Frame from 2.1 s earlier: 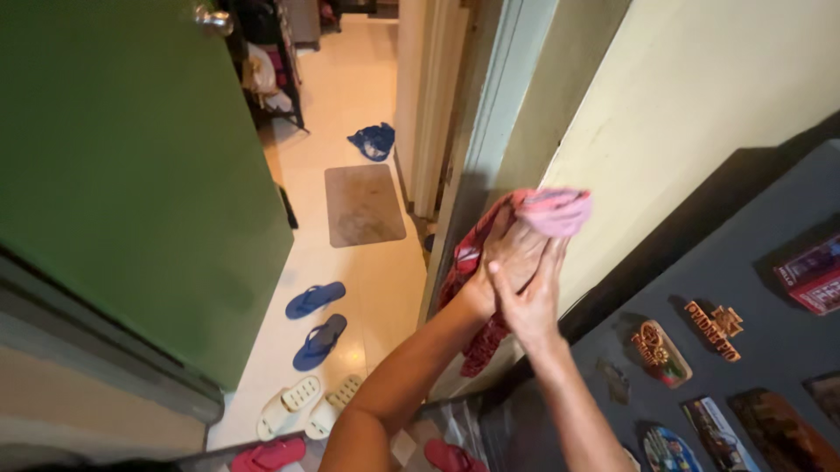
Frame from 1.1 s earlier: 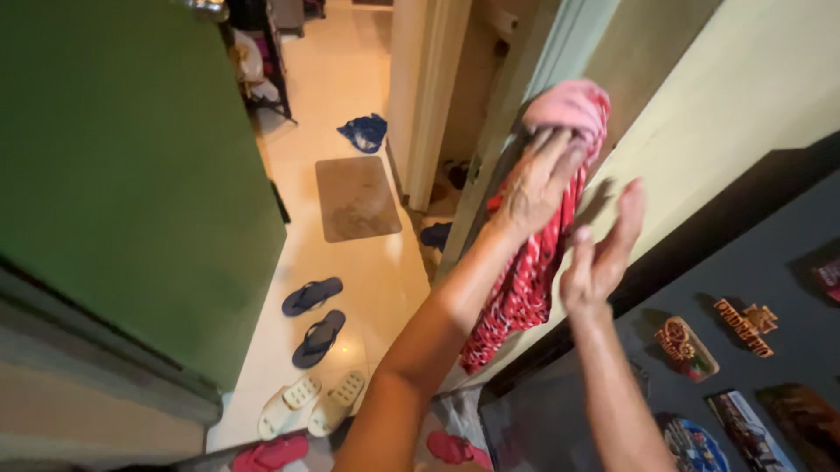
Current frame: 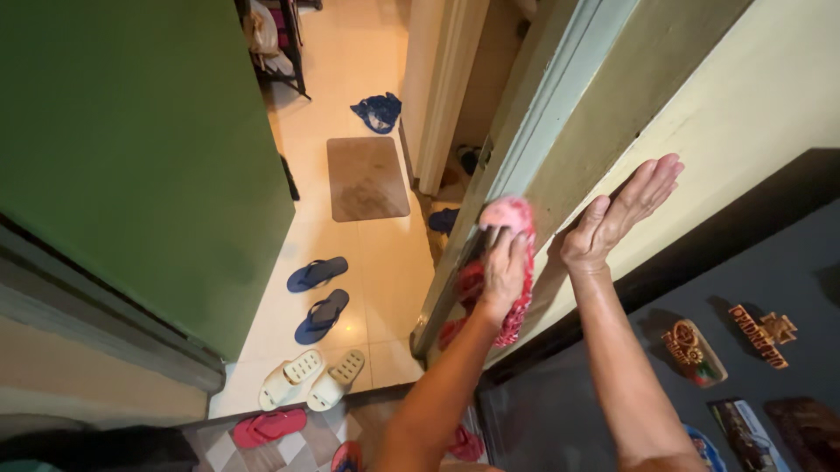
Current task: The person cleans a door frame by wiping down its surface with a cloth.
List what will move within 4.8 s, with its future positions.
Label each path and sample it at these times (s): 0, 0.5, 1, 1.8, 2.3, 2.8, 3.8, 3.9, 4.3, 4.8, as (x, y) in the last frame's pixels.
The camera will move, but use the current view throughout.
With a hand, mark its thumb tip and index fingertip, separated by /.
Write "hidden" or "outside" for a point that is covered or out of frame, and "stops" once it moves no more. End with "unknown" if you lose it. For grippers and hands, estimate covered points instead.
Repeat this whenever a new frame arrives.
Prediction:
pink and red patterned cloth: (507, 226) (529, 201) (509, 232) (519, 228) (525, 217) (526, 186) (542, 96) (533, 112) (554, 58) (522, 127)
left hand: (521, 236)/(523, 220) (546, 220)/(547, 215) (524, 246)/(526, 239) (531, 238)/(535, 228) (536, 232)/(541, 224) (540, 199)/(540, 187) (550, 117)/(551, 101) (545, 127)/(545, 111) (561, 97)/(567, 70) (544, 125)/(552, 113)
right hand: (603, 197)/(656, 161) (600, 195)/(651, 160) (603, 197)/(655, 162) (605, 198)/(654, 163) (600, 198)/(650, 164) (588, 200)/(646, 166) (577, 204)/(635, 169) (577, 204)/(634, 171) (575, 203)/(631, 170) (542, 224)/(594, 195)

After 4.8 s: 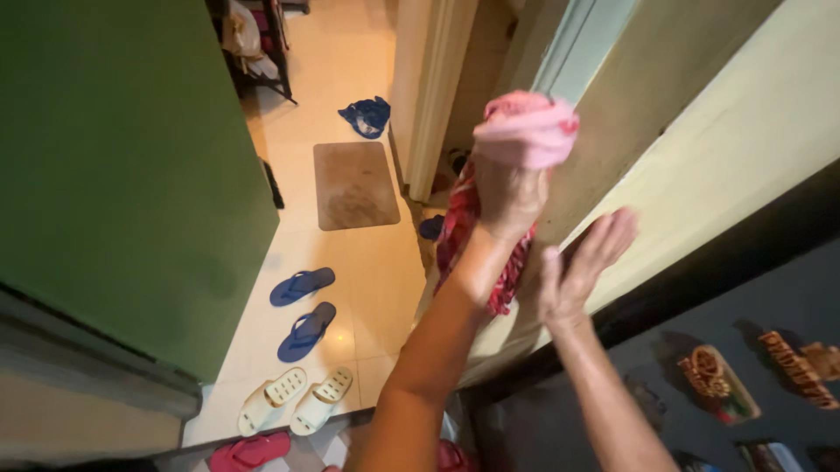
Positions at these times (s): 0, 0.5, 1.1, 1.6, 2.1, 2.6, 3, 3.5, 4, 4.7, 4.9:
pink and red patterned cloth: (522, 142) (485, 230) (497, 203) (477, 240) (460, 247) (460, 222) (462, 209) (465, 204) (476, 190) (509, 103) (488, 164)
left hand: (547, 139)/(556, 125) (503, 228)/(504, 210) (516, 198)/(516, 178) (495, 236)/(499, 214) (478, 254)/(483, 239) (483, 228)/(476, 219) (492, 219)/(483, 212) (495, 213)/(484, 205) (508, 202)/(496, 189) (530, 127)/(527, 113) (512, 184)/(518, 165)
right hand: (549, 250)/(608, 217) (548, 249)/(596, 226) (546, 249)/(594, 229) (550, 249)/(599, 230) (547, 254)/(598, 236) (546, 259)/(594, 242) (547, 257)/(597, 241) (546, 258)/(598, 243) (544, 263)/(598, 248) (538, 275)/(582, 264) (535, 274)/(580, 265)

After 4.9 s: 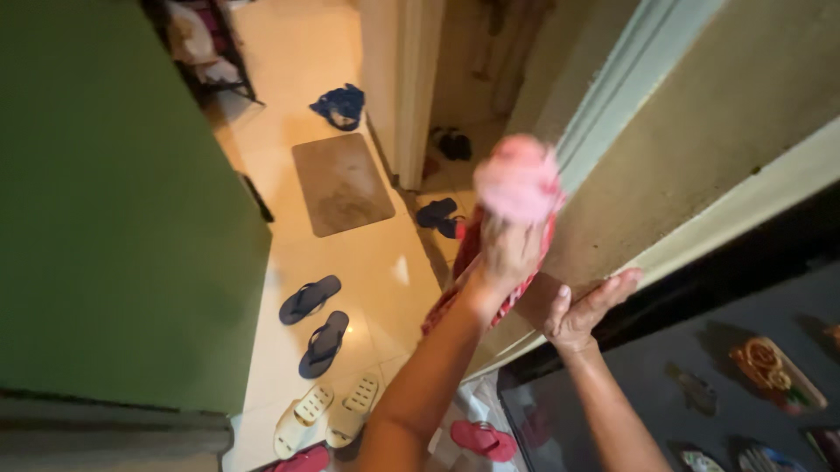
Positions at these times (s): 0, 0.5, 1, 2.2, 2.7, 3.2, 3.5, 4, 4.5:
pink and red patterned cloth: (516, 191) (642, 146) (540, 258) (702, 178) (664, 159) (709, 69) (661, 110) (679, 161) (589, 184)
left hand: (545, 211)/(549, 191) (652, 206)/(654, 166) (559, 280)/(562, 260) (727, 236)/(727, 211) (691, 209)/(697, 184) (755, 133)/(753, 92) (688, 162)/(686, 127) outside (615, 198)/(620, 178)
right hand: (566, 287)/(617, 279) (587, 301)/(617, 270) (592, 293)/(626, 265) (633, 303)/(613, 270) (577, 295)/(601, 260) (579, 277)/(640, 227) (557, 272)/(600, 228) (570, 282)/(627, 233) (627, 258)/(671, 229)

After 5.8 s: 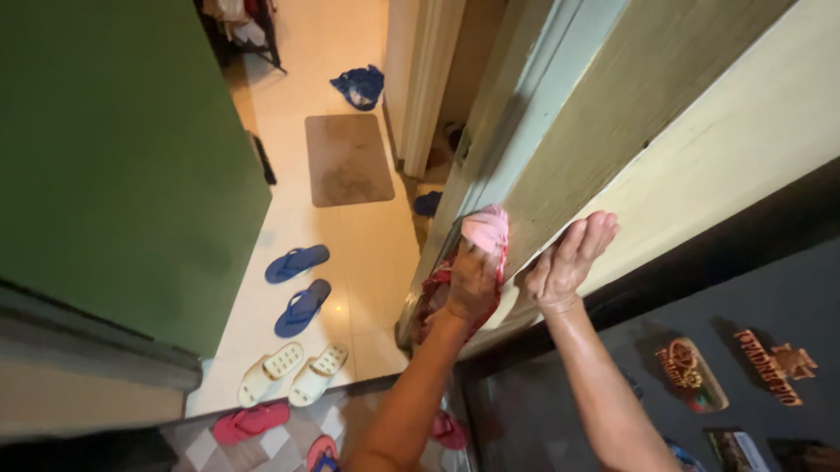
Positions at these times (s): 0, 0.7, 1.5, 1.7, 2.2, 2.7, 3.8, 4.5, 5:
pink and red patterned cloth: (484, 236) (461, 280) (430, 285) (411, 287) (382, 285) (400, 278) (367, 310) (526, 212) (471, 261)
left hand: (493, 254)/(504, 240) (424, 234)/(456, 209) (399, 227)/(430, 210) (382, 221)/(412, 211) (330, 217)/(366, 214) (363, 314)/(367, 309) (347, 357)/(357, 310) (557, 246)/(559, 241) (511, 279)/(514, 271)
right hand: (551, 247)/(584, 219) (546, 241)/(574, 208) (441, 306)/(471, 276) (436, 282)/(441, 281) (429, 248)/(422, 243) (457, 219)/(451, 213) (422, 252)/(422, 241) (607, 222)/(668, 193) (589, 221)/(653, 193)

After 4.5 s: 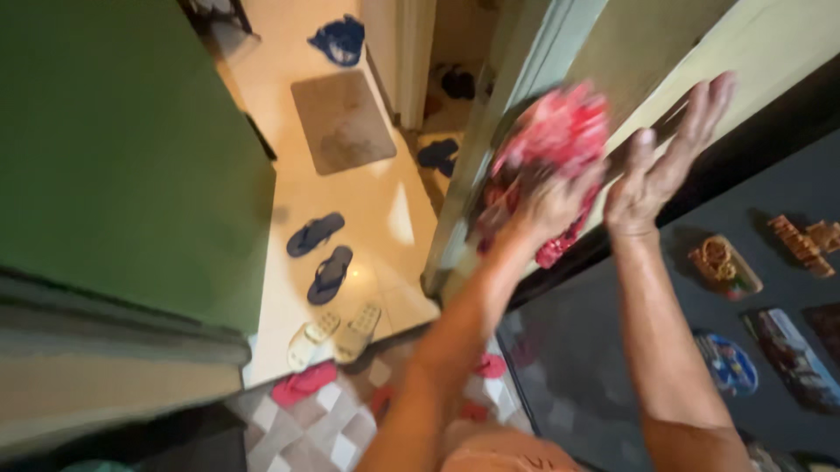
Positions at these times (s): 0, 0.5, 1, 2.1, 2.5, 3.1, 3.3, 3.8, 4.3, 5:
pink and red patterned cloth: (549, 147) (498, 208) (506, 209) (482, 272) (485, 242) (531, 149) (500, 193) (499, 202) (506, 181) (470, 163)
left hand: (587, 174)/(586, 169) (541, 218)/(542, 209) (553, 225)/(554, 211) (495, 198)/(511, 204) (486, 265)/(451, 226) (563, 179)/(540, 148) (517, 203)/(504, 186) (521, 195)/(509, 180) (533, 172)/(521, 159) (497, 162)/(487, 146)
right hand: (641, 136)/(702, 92) (621, 140)/(686, 97) (609, 142)/(682, 94) (501, 252)/(499, 245) (515, 218)/(508, 211) (611, 143)/(666, 98) (601, 146)/(665, 105) (602, 152)/(669, 109) (601, 143)/(662, 105) (605, 152)/(667, 110)

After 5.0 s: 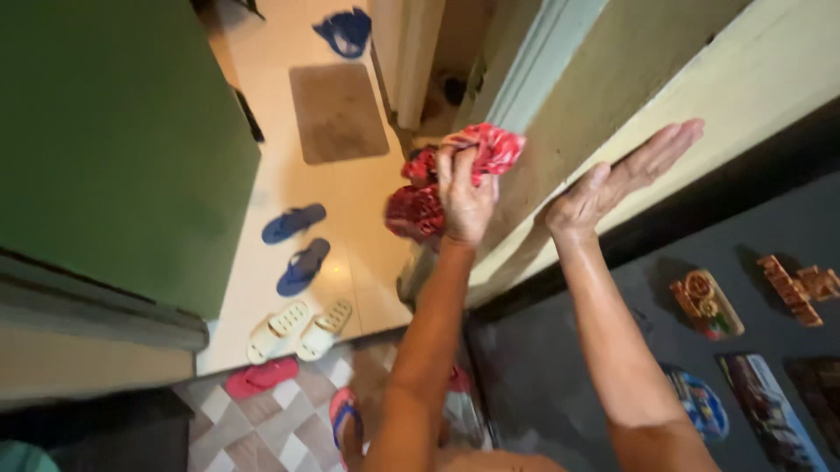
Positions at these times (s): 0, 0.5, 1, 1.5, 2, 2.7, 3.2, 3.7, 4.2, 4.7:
pink and red patterned cloth: (459, 164) (465, 172) (456, 163) (461, 164) (445, 203) (483, 214) (483, 246) (525, 224) (464, 264) (472, 238)
left hand: (488, 166)/(480, 148) (483, 159)/(477, 139) (482, 154)/(468, 136) (487, 152)/(472, 129) (452, 194)/(440, 174) (498, 212)/(494, 190) (534, 224)/(517, 206) (541, 197)/(533, 178) (471, 233)/(465, 222) (493, 210)/(478, 190)

